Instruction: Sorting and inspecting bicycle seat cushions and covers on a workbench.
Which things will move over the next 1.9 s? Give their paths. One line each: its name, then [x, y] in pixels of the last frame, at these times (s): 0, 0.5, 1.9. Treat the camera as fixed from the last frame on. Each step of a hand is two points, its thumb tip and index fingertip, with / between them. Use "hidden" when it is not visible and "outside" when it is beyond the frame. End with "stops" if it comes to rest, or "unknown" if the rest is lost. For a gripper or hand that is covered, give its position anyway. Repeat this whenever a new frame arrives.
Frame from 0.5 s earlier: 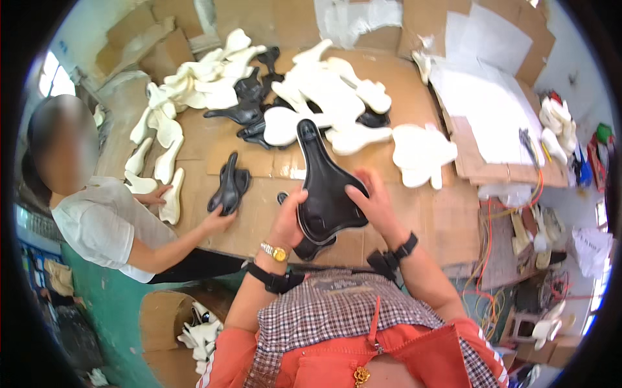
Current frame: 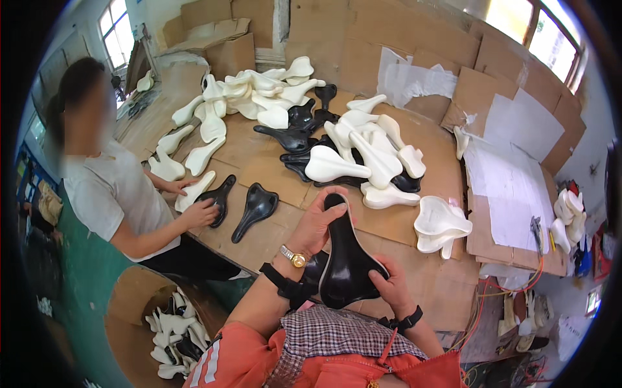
black saddle shell with white foam cushion: [347, 262] [341, 257] [273, 277]
left hand: [343, 207]/[345, 192] [333, 199]/[329, 187] [263, 288]/[267, 283]
right hand: [370, 271]/[371, 258] [366, 267]/[365, 252] [300, 288]/[295, 261]

